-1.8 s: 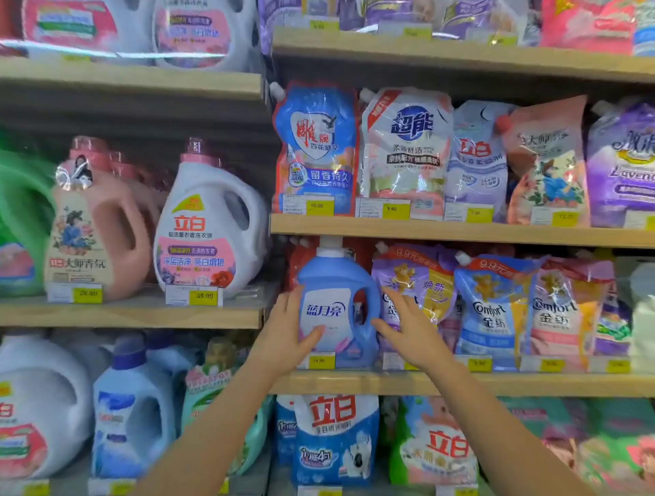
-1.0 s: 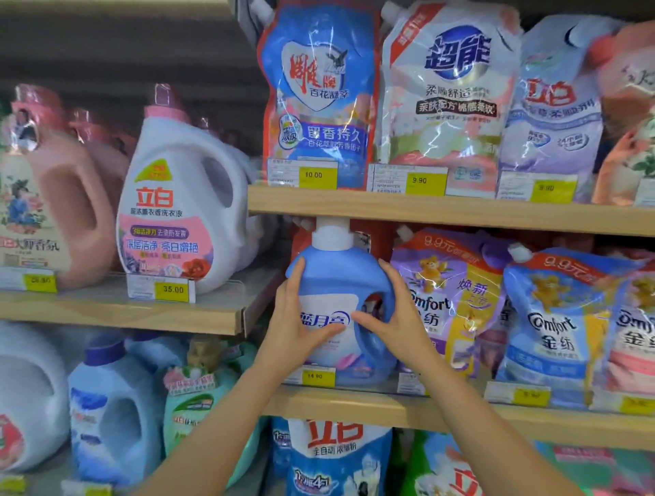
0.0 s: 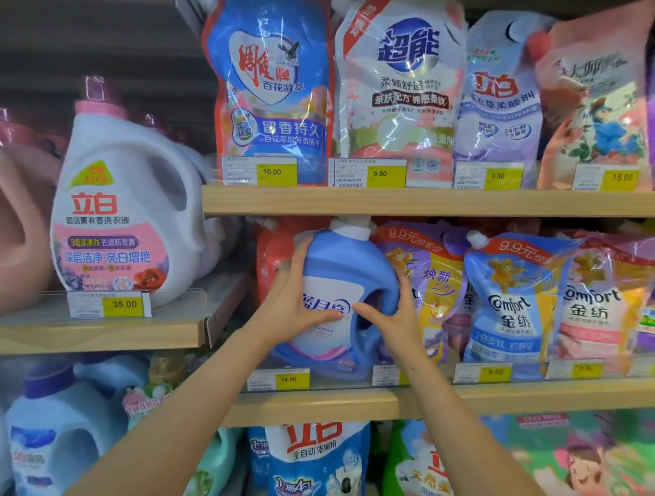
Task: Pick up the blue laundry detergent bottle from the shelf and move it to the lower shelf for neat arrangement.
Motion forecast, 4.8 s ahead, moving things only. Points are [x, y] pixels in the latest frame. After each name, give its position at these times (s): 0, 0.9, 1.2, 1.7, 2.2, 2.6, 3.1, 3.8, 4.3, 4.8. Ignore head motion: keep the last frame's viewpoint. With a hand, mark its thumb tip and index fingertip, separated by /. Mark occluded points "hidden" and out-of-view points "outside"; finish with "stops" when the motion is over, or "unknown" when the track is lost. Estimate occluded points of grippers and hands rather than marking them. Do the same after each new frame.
blue laundry detergent bottle: [340, 305] [410, 298] [410, 291] [303, 386] outside hidden hidden outside outside outside
left hand: [346, 312]/[313, 231] [409, 318]/[435, 232] [400, 311]/[419, 219] [287, 451]/[244, 257] unknown
right hand: [351, 303]/[387, 262] [414, 316]/[467, 293] [410, 316]/[472, 276] [323, 407]/[399, 303] unknown

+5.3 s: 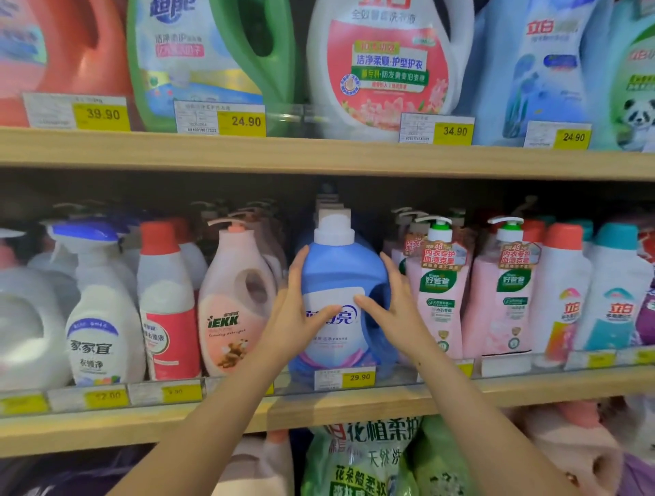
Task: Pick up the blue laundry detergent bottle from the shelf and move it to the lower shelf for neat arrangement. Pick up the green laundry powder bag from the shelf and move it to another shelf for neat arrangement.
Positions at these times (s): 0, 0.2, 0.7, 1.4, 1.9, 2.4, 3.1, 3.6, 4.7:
green panda laundry powder bag: [360, 462] [360, 462] [360, 462] [360, 462] [363, 476] [370, 494] [361, 484] outside outside
left hand: [341, 302]/[308, 243] [341, 304]/[307, 245] [364, 340]/[334, 303] outside/[341, 490] outside/[331, 462] outside/[319, 467] [345, 475]/[310, 436] [327, 463]/[323, 466] [332, 425]/[320, 406]
right hand: [355, 292]/[379, 249] [357, 292]/[382, 249] [428, 330]/[430, 275] outside/[430, 466] [371, 482]/[388, 431] outside/[405, 495] [391, 492]/[386, 446] outside/[472, 463] [469, 400]/[460, 405]

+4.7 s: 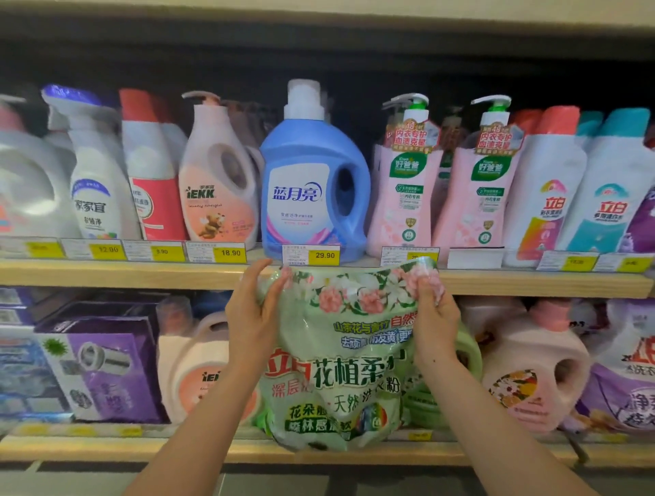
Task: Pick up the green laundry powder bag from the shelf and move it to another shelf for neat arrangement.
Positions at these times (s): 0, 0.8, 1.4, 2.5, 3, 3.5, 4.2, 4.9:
green panda laundry powder bag: [343, 356] outside hidden hidden outside outside outside outside
left hand: [282, 273]/[274, 259] outside unknown
right hand: [422, 277]/[413, 280] outside unknown

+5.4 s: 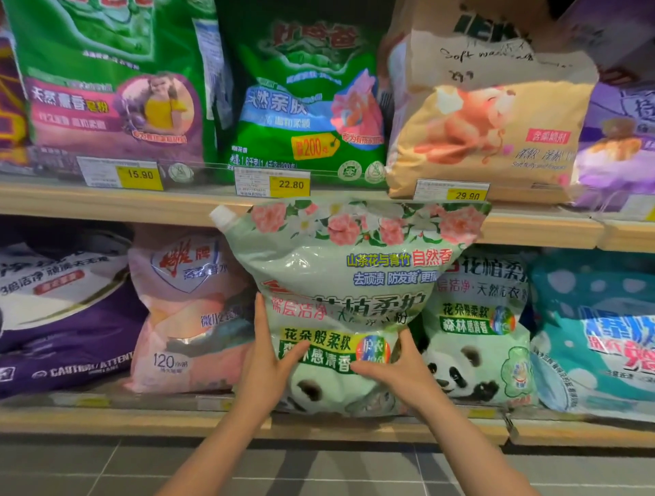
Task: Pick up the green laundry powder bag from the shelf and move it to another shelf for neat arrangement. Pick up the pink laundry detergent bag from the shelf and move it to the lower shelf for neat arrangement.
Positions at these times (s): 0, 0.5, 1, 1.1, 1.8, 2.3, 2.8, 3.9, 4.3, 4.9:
green panda laundry powder bag: [343, 309] [331, 313] [334, 312] [334, 311] [344, 317] [341, 309] [334, 311] [350, 380] stops
left hand: [310, 341]/[261, 291] [310, 321]/[280, 289] [311, 335]/[283, 294] [314, 329]/[301, 300] [323, 356]/[299, 302] [329, 327]/[307, 283] [316, 326]/[303, 299] [527, 27]/[460, 54] unknown
right hand: [349, 368]/[377, 321] [352, 328]/[381, 292] [358, 333]/[358, 309] [358, 325]/[359, 301] [367, 350]/[368, 326] [368, 324]/[378, 312] [364, 328]/[375, 310] [619, 90]/[588, 92] unknown

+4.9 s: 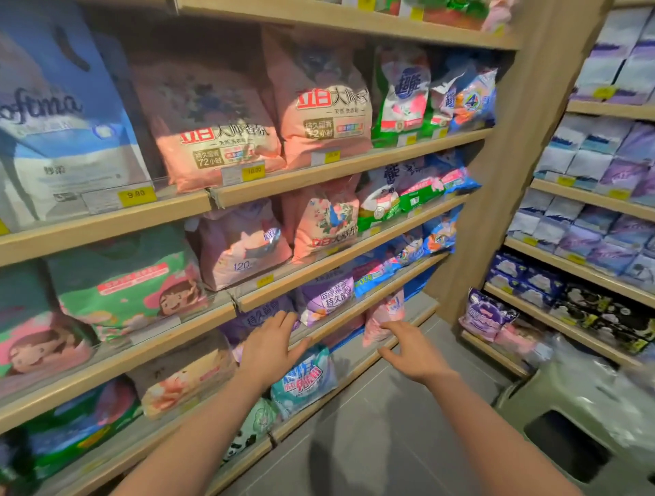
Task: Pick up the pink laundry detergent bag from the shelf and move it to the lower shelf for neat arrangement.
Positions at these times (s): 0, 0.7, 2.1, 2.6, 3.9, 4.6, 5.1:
pink spouted laundry detergent bag: [244, 245] [244, 245] [255, 240] [261, 238] [261, 231] [252, 227] [254, 204]
left hand: [309, 334]/[299, 316] [262, 264]/[246, 254] [230, 233]/[206, 215] [241, 249]/[241, 235] [256, 271]/[210, 255] [257, 257]/[228, 237] [263, 242]/[230, 222]
right hand: [380, 344]/[380, 321] [309, 254]/[306, 237] [272, 224]/[275, 216] [283, 226]/[271, 203] [306, 230]/[315, 216] [269, 248]/[272, 238] [279, 231]/[282, 222]

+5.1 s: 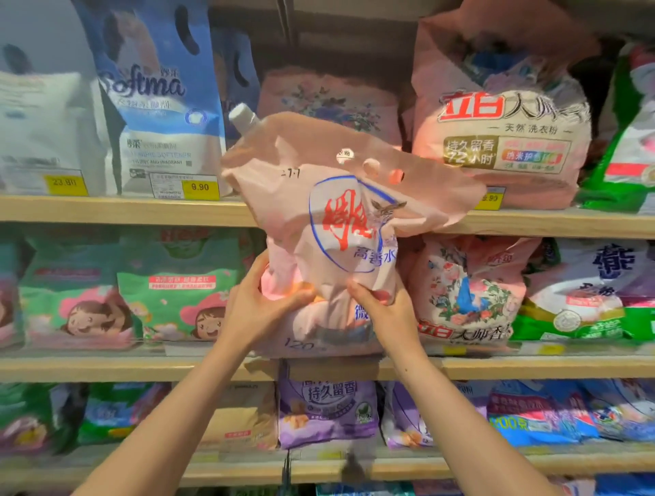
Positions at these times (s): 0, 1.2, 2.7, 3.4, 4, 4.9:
pink spouted laundry detergent bag: [333, 237] outside outside outside stops
left hand: [312, 291]/[285, 248] outside/[563, 494] outside/[453, 487] outside/[434, 484] outside/[434, 493] outside
right hand: [349, 284]/[361, 273] outside outside outside/[480, 494] [472, 492]/[491, 488] outside/[490, 491]

